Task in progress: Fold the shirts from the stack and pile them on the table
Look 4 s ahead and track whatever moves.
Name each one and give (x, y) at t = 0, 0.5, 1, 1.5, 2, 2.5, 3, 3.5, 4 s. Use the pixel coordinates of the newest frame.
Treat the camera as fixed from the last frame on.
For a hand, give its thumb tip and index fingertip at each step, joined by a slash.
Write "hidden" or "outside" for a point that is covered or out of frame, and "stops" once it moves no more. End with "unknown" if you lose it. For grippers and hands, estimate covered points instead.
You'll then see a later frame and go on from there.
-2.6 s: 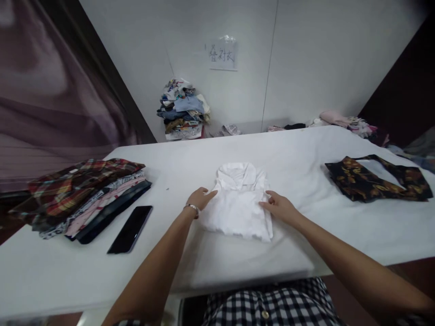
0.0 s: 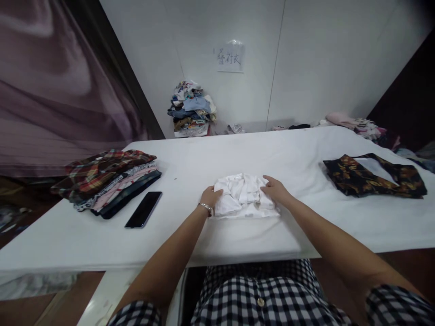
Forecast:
left hand: (222, 190)/(217, 187) (219, 191)/(218, 196) (220, 192)/(219, 193) (248, 211)/(249, 210) (263, 213)/(261, 207) (259, 214)/(257, 215) (212, 195)/(213, 197) (215, 197)/(207, 195) (226, 198)/(221, 196)
right hand: (263, 187)/(265, 176) (266, 192)/(267, 186) (269, 198)/(273, 204) (263, 195)/(256, 189) (273, 201)/(274, 206) (270, 195)/(269, 195) (254, 190)/(253, 183) (269, 188)/(269, 181) (266, 196)/(269, 182)

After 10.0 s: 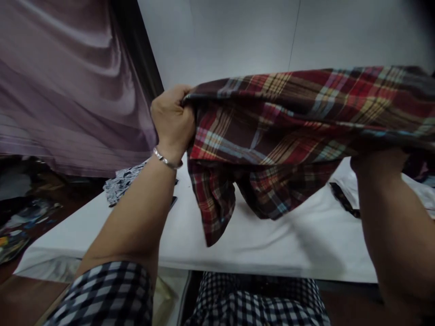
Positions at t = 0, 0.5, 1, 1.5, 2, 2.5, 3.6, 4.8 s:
red and brown plaid shirt: (285, 127) (258, 193) (254, 204) (258, 196) (261, 199) (253, 195) (256, 183) (240, 193)
left hand: (193, 98)/(199, 97) (228, 140)/(224, 134) (226, 194)/(223, 188) (207, 152)/(203, 151) (240, 178)/(239, 177) (217, 191)/(216, 193) (198, 193)/(202, 188) (207, 215)/(212, 215)
right hand: (348, 130)/(364, 107) (304, 163)/(310, 157) (296, 205)/(299, 195) (318, 196)/(316, 190) (286, 176)/(283, 170) unknown

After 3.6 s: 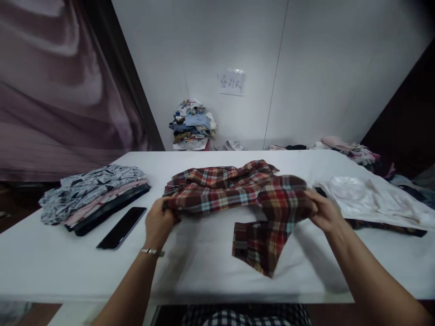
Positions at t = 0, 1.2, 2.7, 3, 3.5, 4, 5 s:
red and brown plaid shirt: (238, 195) (222, 202) (223, 195) (216, 193) (216, 193) (218, 193) (225, 203)
left hand: (170, 207)/(175, 200) (182, 231)/(188, 230) (160, 193)/(157, 194) (161, 210)/(152, 207) (157, 216)/(152, 207) (157, 212)/(150, 206) (161, 218)/(156, 217)
right hand: (304, 193)/(302, 188) (248, 163)/(249, 162) (290, 159)/(288, 156) (279, 190)/(279, 182) (281, 189)/(283, 186) (281, 154)/(279, 156) (302, 200)/(304, 199)

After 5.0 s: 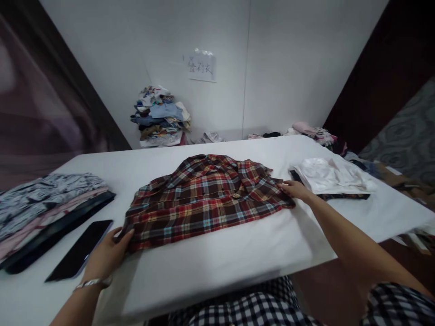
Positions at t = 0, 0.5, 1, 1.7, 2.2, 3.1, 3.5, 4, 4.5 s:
red and brown plaid shirt: (207, 199) (227, 197) (226, 196) (220, 195) (218, 195) (209, 196) (203, 195) (209, 197) (223, 193)
left hand: (134, 229)/(127, 229) (136, 231)/(133, 234) (161, 179)/(157, 189) (153, 203)/(141, 202) (140, 220)/(133, 221) (170, 223)/(162, 210) (168, 223)/(163, 211) (224, 197)/(225, 183) (206, 149)/(212, 137)

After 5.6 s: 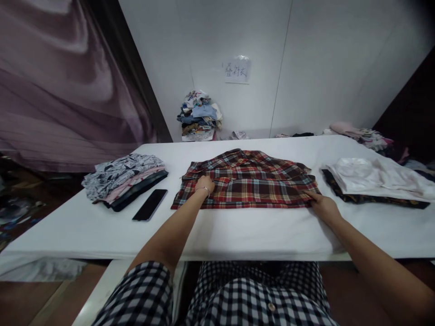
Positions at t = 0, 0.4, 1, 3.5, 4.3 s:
red and brown plaid shirt: (246, 183) (244, 182) (243, 182) (238, 180) (238, 179)
left hand: (214, 183)/(210, 183) (211, 178)/(210, 178) (197, 182)/(197, 179) (216, 201)/(217, 201) (215, 203)/(215, 203)
right hand: (310, 201)/(303, 191) (308, 200)/(301, 190) (309, 201)/(302, 189) (310, 179)/(310, 171) (309, 174)/(307, 164)

